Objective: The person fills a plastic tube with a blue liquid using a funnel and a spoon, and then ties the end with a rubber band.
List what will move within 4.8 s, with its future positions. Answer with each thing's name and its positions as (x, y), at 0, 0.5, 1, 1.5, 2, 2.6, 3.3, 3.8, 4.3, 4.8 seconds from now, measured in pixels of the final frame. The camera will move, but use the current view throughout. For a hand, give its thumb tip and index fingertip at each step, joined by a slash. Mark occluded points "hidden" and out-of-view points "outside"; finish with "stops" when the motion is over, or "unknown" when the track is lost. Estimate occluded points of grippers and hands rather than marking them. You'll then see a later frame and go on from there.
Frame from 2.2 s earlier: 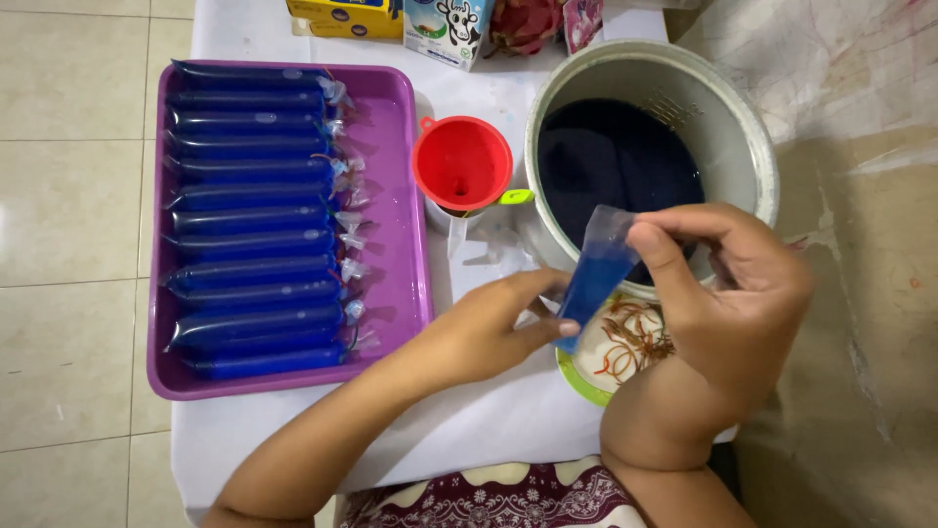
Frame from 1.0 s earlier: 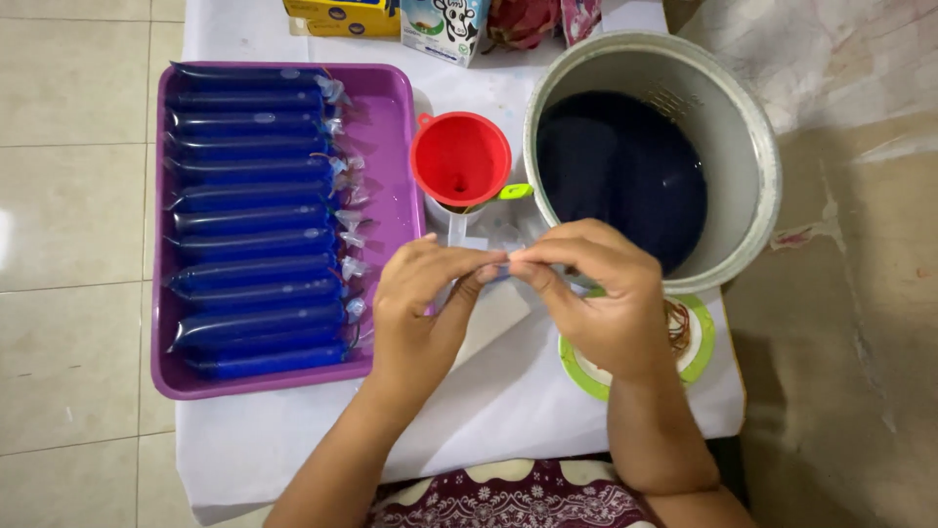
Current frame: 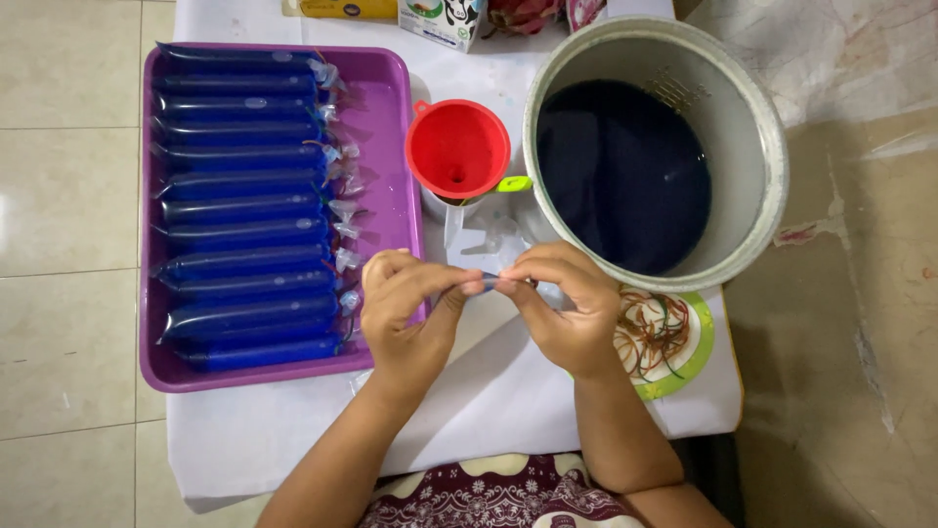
plastic tube of blue liquid: (488, 282) (481, 288) (489, 289) (484, 311) (478, 298) (456, 311) (471, 332) (476, 360) (468, 363) (487, 328)
left hand: (480, 277)/(477, 278) (486, 277)/(483, 276) (496, 287)/(490, 282) (513, 349)/(495, 270) (503, 324)/(505, 315) (457, 299)/(466, 306) (435, 304)/(459, 317) (447, 319)/(466, 341) (453, 327)/(468, 348) (427, 317)/(492, 310)
right hand: (495, 273)/(503, 274) (484, 281)/(494, 284) (492, 285)/(502, 287) (489, 338)/(493, 331) (496, 316)/(513, 314) (453, 319)/(446, 275) (444, 343)/(452, 332) (449, 401)/(474, 401) (428, 393)/(424, 369) (578, 353)/(574, 345)

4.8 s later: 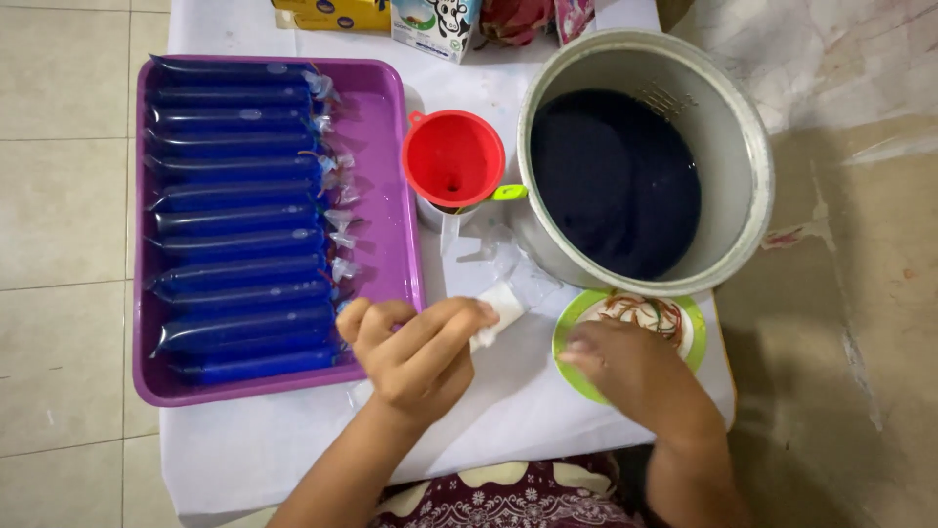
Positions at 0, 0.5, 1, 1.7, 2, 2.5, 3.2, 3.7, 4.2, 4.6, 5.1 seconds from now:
plastic tube of blue liquid: (481, 331) (477, 286) (470, 295) (461, 286) stops
left hand: (421, 322)/(486, 314) (450, 266)/(482, 269) (487, 269)/(502, 270) (485, 257)/(497, 255) (482, 252)/(493, 259) (480, 251)/(491, 262) (482, 257)/(492, 260) (477, 252)/(487, 254) (480, 256)/(491, 260) stops
right hand: (571, 356)/(567, 348) (619, 349)/(611, 345) (630, 349)/(623, 324) (500, 269)/(486, 254) (636, 338)/(632, 328) (677, 325)/(675, 303) (593, 356)/(594, 346) (604, 338)/(596, 318) (608, 353)/(617, 316) (601, 312)/(603, 303) (609, 370)/(609, 369)

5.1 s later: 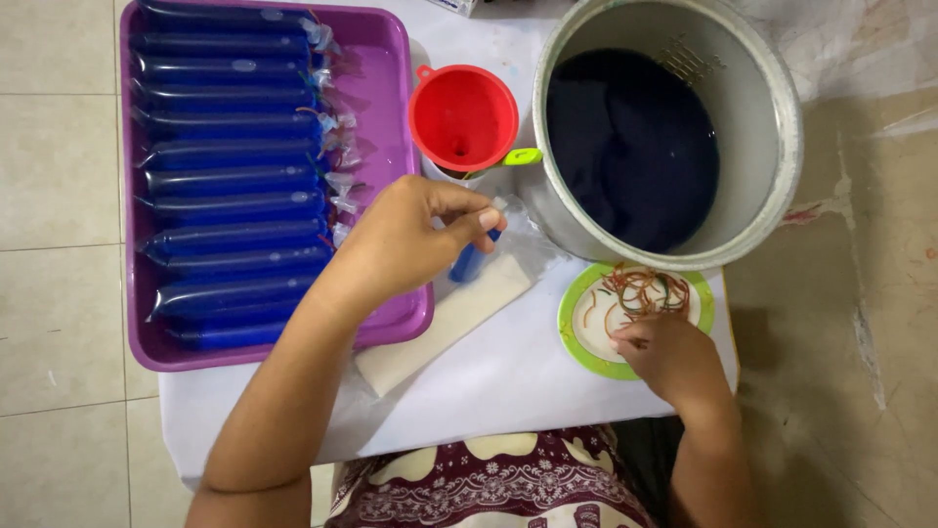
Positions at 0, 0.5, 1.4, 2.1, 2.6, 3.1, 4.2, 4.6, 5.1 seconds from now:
left hand: (493, 223)/(505, 227) (490, 222)/(502, 226) (490, 216)/(503, 226) (491, 217)/(502, 231) (489, 224)/(501, 226) (490, 222)/(504, 225) (490, 221)/(504, 224) (503, 222)/(513, 229) (482, 213)/(494, 211)
right hand: (615, 343)/(615, 342) (617, 326)/(610, 324) (649, 341)/(675, 294) (662, 290)/(660, 280) (637, 305)/(636, 303) (671, 309)/(662, 346) (497, 240)/(495, 242) (504, 235)/(509, 242) (495, 236)/(495, 230)

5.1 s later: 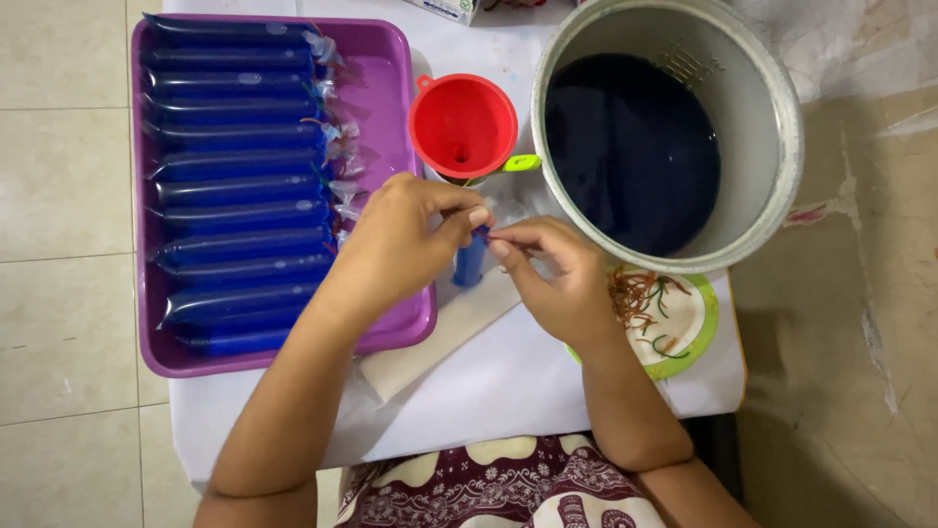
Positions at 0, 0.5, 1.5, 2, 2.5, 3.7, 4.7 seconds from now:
plastic tube of blue liquid: (471, 257) (490, 296) (539, 369) (460, 378) (593, 373) hidden (491, 291)
red rubber band: (488, 235) (487, 266) (482, 362) (485, 384) (511, 405) hidden (494, 280)
left hand: (483, 219)/(496, 216) (492, 235)/(515, 240) (524, 400)/(529, 386) (517, 426)/(507, 407) (508, 443)/(522, 411) (565, 363)/(572, 368) (468, 272)/(496, 276)
right hand: (497, 241)/(496, 235) (516, 240)/(506, 226) (555, 354)/(545, 349) (597, 374)/(585, 384) (527, 358)/(521, 397) (584, 325)/(610, 349) (499, 289)/(503, 274)

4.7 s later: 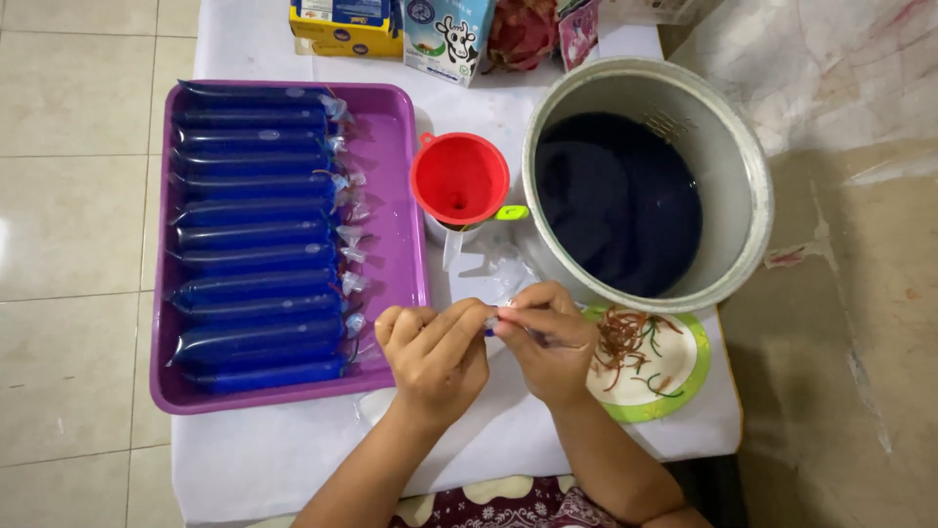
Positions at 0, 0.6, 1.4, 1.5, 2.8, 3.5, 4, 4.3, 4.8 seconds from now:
plastic tube of blue liquid: (490, 326) (502, 332) (491, 329) (493, 331) (471, 306) (458, 298) (441, 296) (458, 314) (469, 329)
red rubber band: (492, 315) (506, 319) (501, 329) (502, 327) (480, 301) (471, 287) (452, 286) (475, 302) (497, 315)
left hand: (468, 308)/(495, 311) (496, 318)/(502, 330) (493, 309)/(496, 315) (495, 310)/(498, 315) (455, 284)/(467, 285) (362, 264)/(372, 260) (291, 265)/(300, 259) (422, 286)/(435, 286) (510, 326)/(497, 284)
right hand: (498, 324)/(501, 309) (504, 322)/(514, 303) (512, 328)/(547, 305) (507, 337)/(554, 314) (488, 301)/(502, 300) (522, 282)/(503, 284) (523, 281)/(504, 286) (498, 292)/(485, 302) (501, 318)/(542, 248)

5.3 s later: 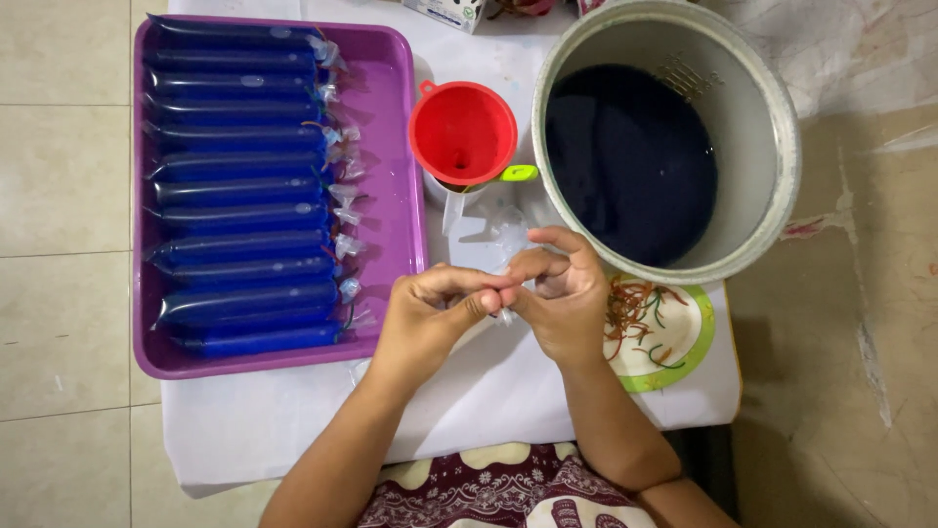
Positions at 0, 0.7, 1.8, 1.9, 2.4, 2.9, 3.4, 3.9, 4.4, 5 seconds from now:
plastic tube of blue liquid: (495, 311) (483, 314) (481, 282) (479, 289) (498, 310) (500, 311) (490, 311) stops
red rubber band: (501, 292) (507, 299) (490, 276) (498, 285) (508, 297) (511, 292) (508, 288) (511, 294) (515, 299) (513, 292)
left hand: (515, 295)/(511, 278) (519, 306)/(505, 288) (493, 269)/(490, 259) (501, 278)/(496, 270) (516, 301)/(512, 288) (517, 296)/(508, 287) (518, 298)/(506, 275) (516, 300)/(507, 281) (524, 308)/(510, 295) (524, 305)/(510, 286)
right hand: (497, 294)/(534, 232) (497, 313)/(506, 296) (490, 285)/(504, 279) (492, 291)/(504, 285) (505, 298)/(509, 287) (515, 283)/(517, 282) (502, 290)/(507, 287) (506, 295)/(511, 298) (520, 290)/(523, 293) (518, 294)/(511, 289)

